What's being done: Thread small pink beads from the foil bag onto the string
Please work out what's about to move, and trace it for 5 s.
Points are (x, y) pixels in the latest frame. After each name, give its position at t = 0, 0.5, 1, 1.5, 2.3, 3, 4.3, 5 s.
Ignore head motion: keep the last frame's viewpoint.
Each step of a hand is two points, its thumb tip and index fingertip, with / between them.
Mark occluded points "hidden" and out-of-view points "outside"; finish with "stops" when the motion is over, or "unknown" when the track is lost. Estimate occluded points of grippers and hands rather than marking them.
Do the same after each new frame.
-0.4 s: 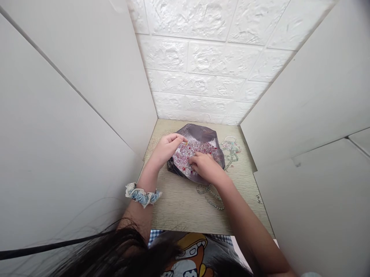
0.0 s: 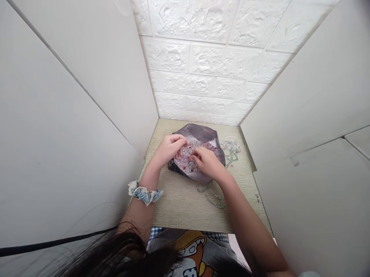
small pink bead: (193, 154) (196, 144) (196, 144) (194, 145) (194, 147) hidden hidden hidden
left hand: (186, 141)/(188, 146) (195, 146)/(196, 154) (195, 148)/(193, 157) (194, 148)/(186, 156) (196, 147)/(189, 159) (195, 149)/(199, 156) (182, 135)/(183, 140) (191, 142)/(190, 147)
right hand: (193, 156)/(192, 159) (199, 145)/(198, 145) (198, 147)/(197, 145) (196, 148)/(195, 146) (196, 150)/(196, 152) (199, 149)/(199, 151) (189, 161)/(190, 166) (195, 146)/(195, 148)

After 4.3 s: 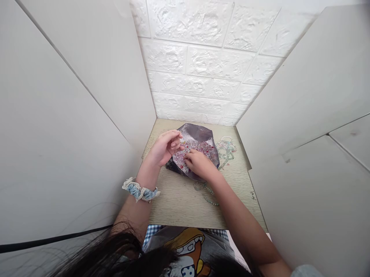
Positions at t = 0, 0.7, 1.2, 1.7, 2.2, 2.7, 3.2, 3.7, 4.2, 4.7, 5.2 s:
left hand: (180, 133)/(180, 138) (188, 140)/(187, 145) (193, 144)/(195, 148) (192, 144)/(194, 148) (194, 143)/(195, 147) (197, 144)/(195, 152) (189, 137)/(188, 144) (186, 135)/(186, 141) (187, 136)/(188, 142) (189, 143)/(189, 149) (195, 144)/(195, 150)
right hand: (186, 159)/(187, 164) (192, 145)/(192, 147) (196, 142)/(196, 141) (196, 142)/(195, 142) (195, 143)/(193, 142) (197, 145)/(193, 147) (195, 149)/(193, 153) (194, 153)/(194, 157) (193, 154)/(192, 157) (196, 144)/(195, 145) (196, 144)/(196, 143)

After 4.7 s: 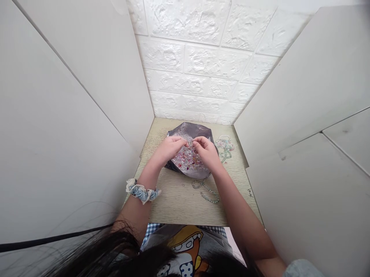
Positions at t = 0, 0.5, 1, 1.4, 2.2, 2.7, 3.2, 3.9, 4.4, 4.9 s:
left hand: (187, 142)/(187, 148) (193, 143)/(193, 149) (193, 142)/(192, 150) (193, 142)/(190, 152) (192, 141)/(188, 152) (192, 141)/(184, 152) (192, 140)/(186, 151) (191, 141)/(183, 151) (192, 142)/(191, 150) (184, 133)/(182, 140)
right hand: (194, 143)/(193, 144) (194, 143)/(195, 142) (192, 144)/(193, 143) (190, 145)/(191, 144) (190, 145)/(192, 144) (188, 146)/(190, 145) (190, 145)/(192, 143) (189, 147)/(190, 147) (196, 141)/(195, 143) (190, 152)/(187, 155)

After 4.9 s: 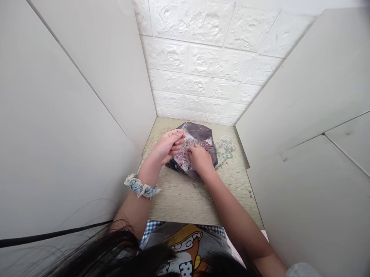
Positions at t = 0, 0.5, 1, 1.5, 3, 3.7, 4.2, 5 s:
thin string with pale beads: (203, 190) (202, 190) (203, 189) (203, 189) (203, 189) (203, 189) (203, 189) (202, 182)
left hand: (186, 133)/(183, 139) (187, 136)/(188, 140) (190, 140)/(188, 146) (193, 139)/(192, 144) (193, 142)/(192, 148) (195, 141)/(190, 148) (193, 144)/(190, 151) (194, 158)/(189, 165)
right hand: (191, 152)/(188, 155) (190, 153)/(189, 156) (197, 139)/(195, 139) (198, 139)/(199, 137) (198, 141)/(199, 138) (196, 142)/(197, 140) (194, 145)/(196, 145) (233, 130)/(234, 131)

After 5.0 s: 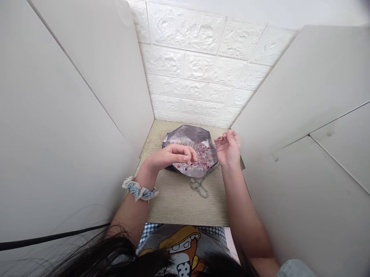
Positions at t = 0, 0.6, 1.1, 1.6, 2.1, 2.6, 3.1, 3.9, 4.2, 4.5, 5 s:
thin string with pale beads: (199, 182) (193, 176) (191, 180) (189, 180) (186, 180) (186, 181) stops
left hand: (191, 159)/(187, 166) (190, 149)/(199, 169) (195, 142)/(197, 147) (194, 143)/(193, 148) (193, 143)/(191, 148) (192, 143)/(191, 149) (190, 143)/(189, 148) (190, 144)/(188, 149) (191, 144)/(192, 148) (191, 143)/(192, 148) (191, 144)/(190, 150)
right hand: (228, 132)/(229, 133) (232, 133)/(230, 134) (197, 146)/(193, 145) (203, 143)/(198, 146) (202, 150)/(201, 154) (203, 151)/(197, 151) (200, 151)/(198, 154) (198, 149)/(195, 149) (195, 142)/(192, 142) (194, 143)/(192, 141) (192, 144)/(193, 142)

